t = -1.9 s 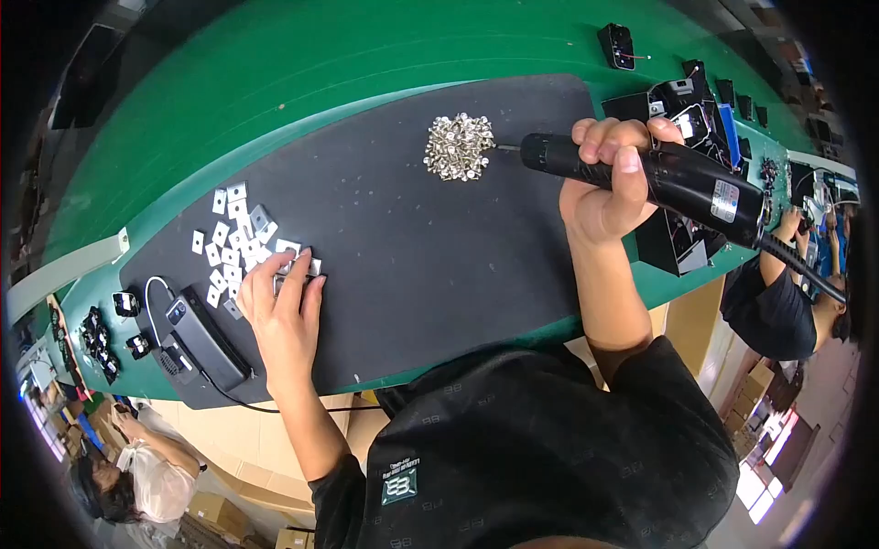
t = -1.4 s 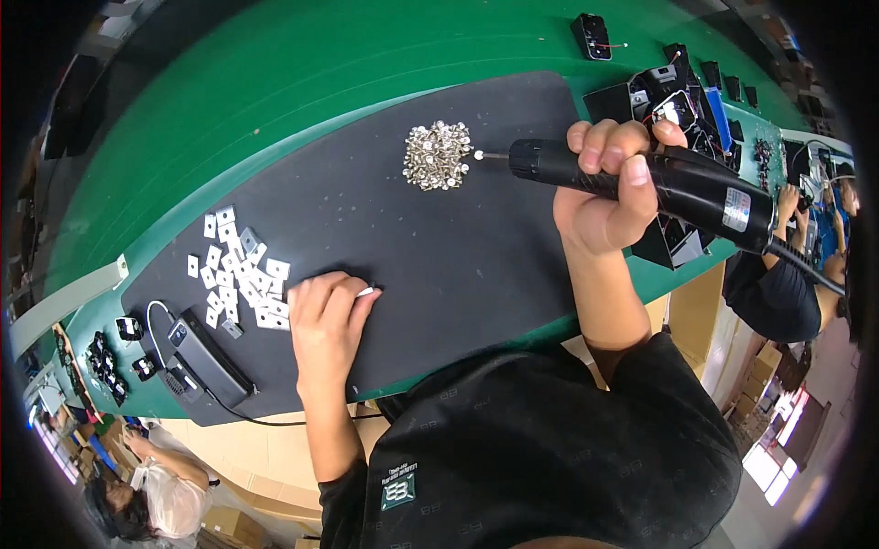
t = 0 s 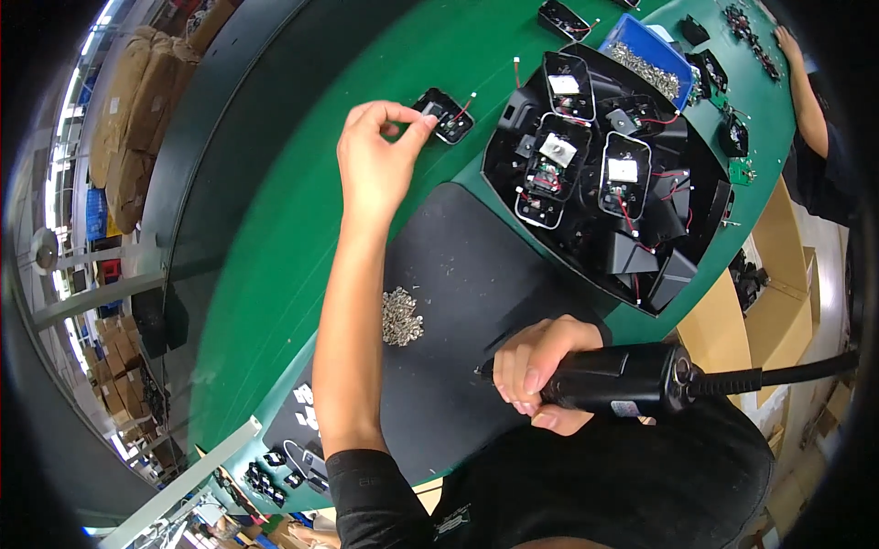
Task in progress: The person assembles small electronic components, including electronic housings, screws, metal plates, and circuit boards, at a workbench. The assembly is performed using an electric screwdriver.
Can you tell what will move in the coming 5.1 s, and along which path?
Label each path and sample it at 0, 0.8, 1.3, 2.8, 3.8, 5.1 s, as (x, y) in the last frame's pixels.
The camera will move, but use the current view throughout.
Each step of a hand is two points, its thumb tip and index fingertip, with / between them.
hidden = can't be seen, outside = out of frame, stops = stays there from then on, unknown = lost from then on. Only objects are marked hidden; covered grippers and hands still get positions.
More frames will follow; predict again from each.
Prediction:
black electric screwdriver: (597, 377) (594, 372) (590, 368) (460, 447) (436, 447) (403, 449)
black housing with red wire: (444, 117) (439, 114) (400, 179) (392, 387) (407, 392) (416, 399)
metal plate with hole: (433, 113) (436, 111) (404, 172) (392, 387) (406, 386) hidden
small silver screw: (477, 371) (474, 365) (464, 368) (425, 429) (396, 430) hidden
left hand: (429, 123)/(413, 118) (429, 118)/(418, 113) (393, 175)/(384, 157) (459, 406)/(446, 404) (438, 401)/(392, 370) (449, 406)/(412, 371)
right hand: (526, 422)/(527, 386) (526, 418)/(524, 378) (533, 418)/(528, 367) (487, 487)/(451, 452) (456, 484)/(428, 456) (418, 473)/(397, 459)

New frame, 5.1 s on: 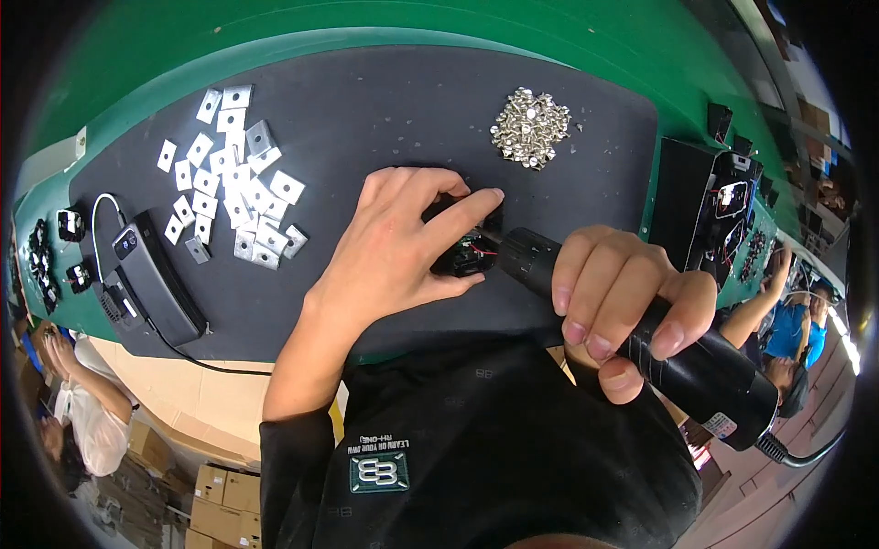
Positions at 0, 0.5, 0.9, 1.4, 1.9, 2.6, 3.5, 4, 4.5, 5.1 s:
black electric screwdriver: (635, 329) (584, 354) (586, 351) (574, 361) (584, 356) (697, 291) (682, 279) (693, 272) (728, 207) (736, 249)
black housing with red wire: (460, 239) (465, 234) (473, 233) (470, 234) (472, 234) (119, 220) (90, 300) (96, 281) (94, 300) (90, 296)
metal plate with hole: hidden hidden hidden hidden hidden (101, 217) (90, 295) (93, 280) hidden hidden
small silver screw: hidden hidden hidden hidden hidden hidden hidden hidden (583, 129) (593, 162)
left hand: (465, 274)/(492, 198) (456, 272)/(495, 199) (463, 268)/(495, 197) (465, 267)/(492, 197) (466, 264)/(487, 195) (149, 229)/(74, 197) (97, 279)/(82, 301) (106, 275)/(72, 295) (105, 296)/(81, 315) (299, 286)/(276, 277)
right hand: (592, 378)/(659, 345) (551, 412)/(598, 421) (553, 412)/(602, 410) (532, 412)/(585, 416) (551, 408)/(615, 438) (692, 345)/(750, 277) (655, 316)/(689, 247) (683, 306)/(728, 231) (739, 209)/(773, 171) (766, 283)/(803, 238)

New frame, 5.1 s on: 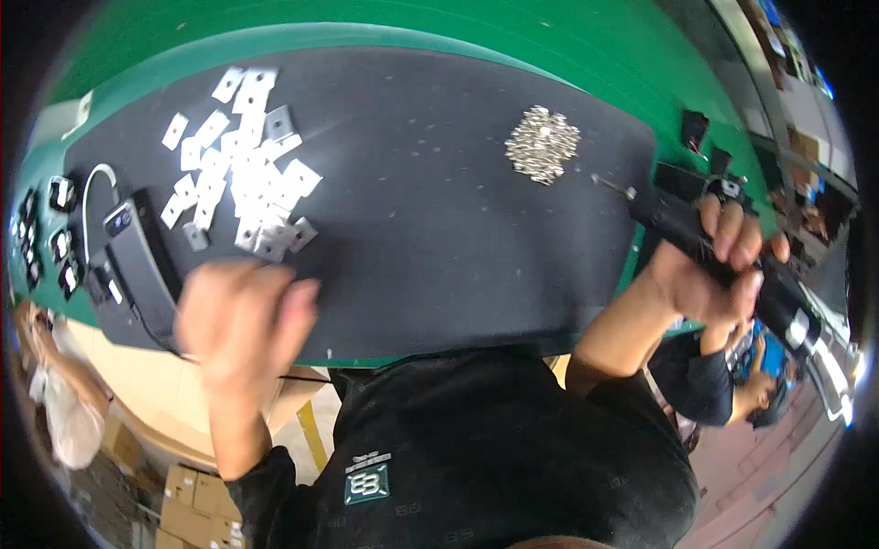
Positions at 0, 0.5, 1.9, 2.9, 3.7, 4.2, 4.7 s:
black electric screwdriver: (725, 261) (703, 315) (713, 368) (697, 330) (661, 373) (659, 375) (657, 366)
black housing with red wire: (694, 129) (694, 129) (674, 113) (422, 203) (433, 196) stops
metal plate with hole: (299, 235) (293, 245) (665, 106) (415, 192) (438, 195) stops
small silver screw: (595, 178) (594, 241) (692, 289) (605, 272) (524, 313) (529, 319) (529, 319)
left hand: (297, 290)/(275, 279) (296, 260)/(286, 231) (671, 106)/(667, 90) (410, 189)/(400, 153) (499, 308)/(505, 289) (504, 310)/(505, 300) (507, 312)/(500, 303)
right hand: (753, 290)/(787, 249) (717, 353)/(753, 312) (712, 394)/(709, 383) (696, 380)/(731, 332) (679, 441)/(731, 384) (664, 437)/(715, 384) (676, 417)/(721, 366)

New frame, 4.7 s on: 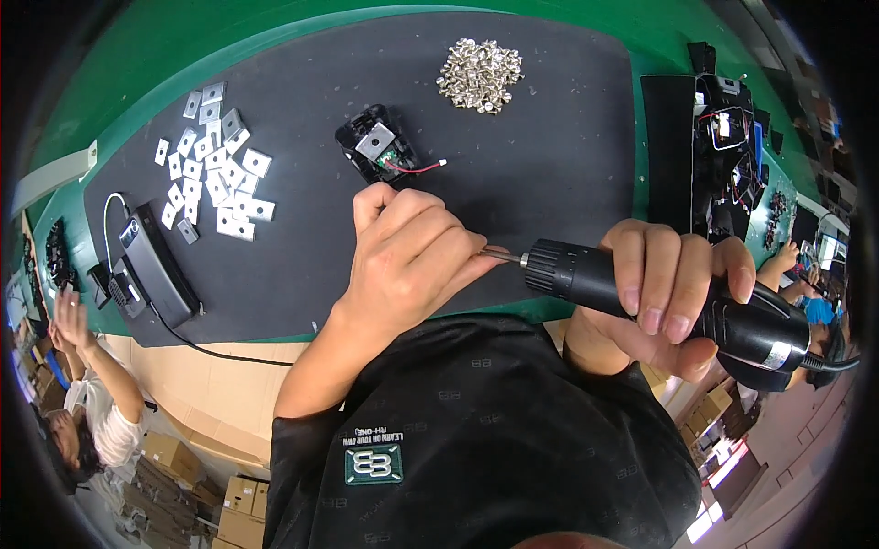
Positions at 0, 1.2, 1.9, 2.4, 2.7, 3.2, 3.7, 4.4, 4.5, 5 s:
black electric screwdriver: (663, 298) (650, 244) (634, 231) (607, 266) (603, 266) (603, 258) (605, 256) (596, 275) (595, 270) (655, 298)
black housing with red wire: (378, 145) (447, 202) (450, 201) (445, 204) (444, 204) (442, 200) (445, 196) (442, 195) (440, 190) (385, 208)
metal plate with hole: (375, 141) (453, 195) (453, 197) (452, 198) (453, 197) (455, 195) (457, 195) (460, 195) (458, 194) (449, 189)
small silver screw: (483, 251) (464, 186) (450, 178) hidden hidden hidden hidden hidden hidden hidden
left hand: (487, 261)/(470, 247) (441, 236)/(454, 158) (443, 239)/(455, 160) (445, 240)/(450, 165) (448, 237)/(450, 163) (453, 239)/(448, 163) (456, 239)/(447, 162) (453, 239)/(447, 164) (454, 237)/(448, 163) (456, 232)/(431, 154)
right hand: (700, 374)/(755, 289) (678, 305)/(724, 220) (653, 297)/(703, 210) (586, 349)/(646, 288) (579, 341)/(651, 280) (586, 332)/(683, 249) (615, 347)/(703, 217) (589, 356)/(683, 251) (587, 355)/(682, 254) (666, 394)/(756, 308)

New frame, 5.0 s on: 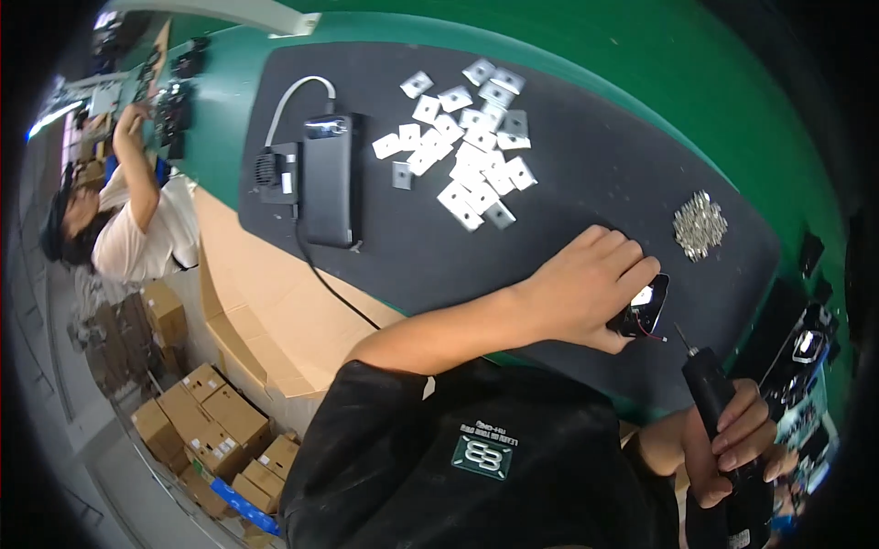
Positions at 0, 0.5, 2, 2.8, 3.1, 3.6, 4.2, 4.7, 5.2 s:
black electric screwdriver: (728, 436) (739, 417) (800, 360) (800, 404) (785, 403) (764, 433) (756, 436) (757, 435) (755, 414)
black housing with red wire: (639, 305) (260, 78) stops
black housing with red wire: (810, 254) (810, 254) (810, 254) (810, 254) (810, 254) (810, 254) (803, 234) (796, 219) (603, 184)
metal plate with hole: hidden hidden (466, 179) (504, 163) (551, 224) (648, 235) (801, 227) (791, 206) (590, 172)
small silver screw: hidden hidden hidden (792, 347) (782, 348) (779, 360) (746, 350) (748, 352) (711, 325)
left hand: (624, 327)/(647, 265) (285, 84)/(249, 71) (474, 181)/(483, 152) (500, 172)/(494, 151) (540, 229)/(543, 216) (644, 234)/(655, 229) (796, 229)/(797, 222) (788, 209)/(788, 197) (589, 182)/(585, 167)
right hand: (705, 494)/(769, 464) (724, 428)/(768, 390) (795, 354)/(819, 320) (792, 399)/(814, 353) (773, 404)/(796, 359) (744, 436)/(776, 414) (739, 454)/(763, 429) (739, 457)/(764, 426) (757, 435)/(782, 400)

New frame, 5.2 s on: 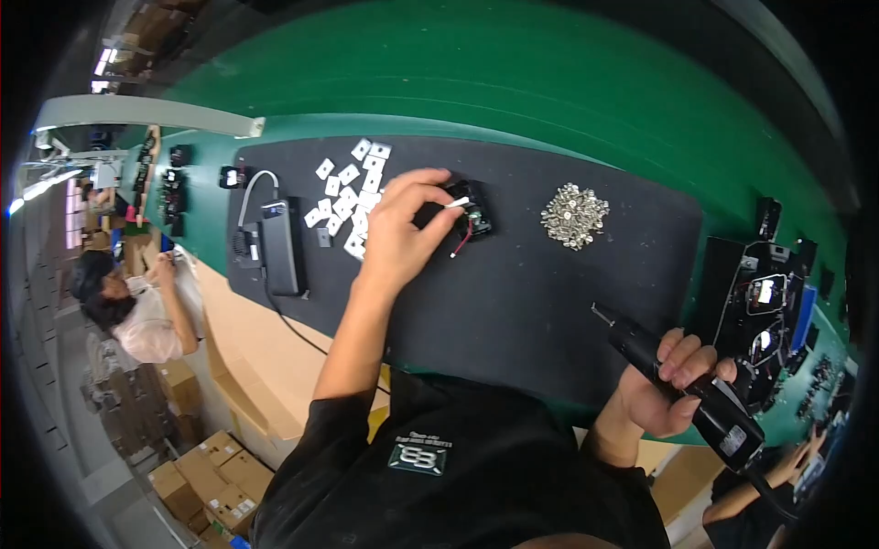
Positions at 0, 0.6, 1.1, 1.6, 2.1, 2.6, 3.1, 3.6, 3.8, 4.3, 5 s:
black electric screwdriver: (684, 388) (681, 389) (680, 392) (673, 394) (663, 413) (654, 415) (649, 412) (629, 396) (623, 381) (619, 366) (611, 362)
black housing with red wire: (463, 210) (471, 206) (496, 234) (507, 250) (507, 243) (507, 243) (507, 243) (534, 315) stops
metal plate with hole: (457, 203) (473, 199) (504, 228) (510, 244) (509, 241) (509, 241) (509, 241) (535, 310) stops
small silver screw: (593, 306) (590, 307) (593, 307) (586, 308) (556, 335) (546, 348) (548, 340) (538, 318) (530, 308) (529, 301) (527, 301)
left hand: (456, 211)/(448, 201) (467, 207)/(458, 196) (498, 229)/(501, 203) (503, 245)/(516, 213) (545, 346)/(559, 321) (545, 361)/(549, 343) (505, 297)/(526, 220) (520, 341)/(554, 287) stops
right hand: (690, 411)/(724, 365) (684, 411)/(715, 370) (680, 421)/(714, 375) (676, 419)/(717, 378) (681, 478)/(736, 416) (672, 486)/(728, 422) (660, 474)/(714, 421) (624, 457)/(679, 414) (625, 442)/(674, 392) (626, 420)/(673, 372) (611, 421)/(662, 370)

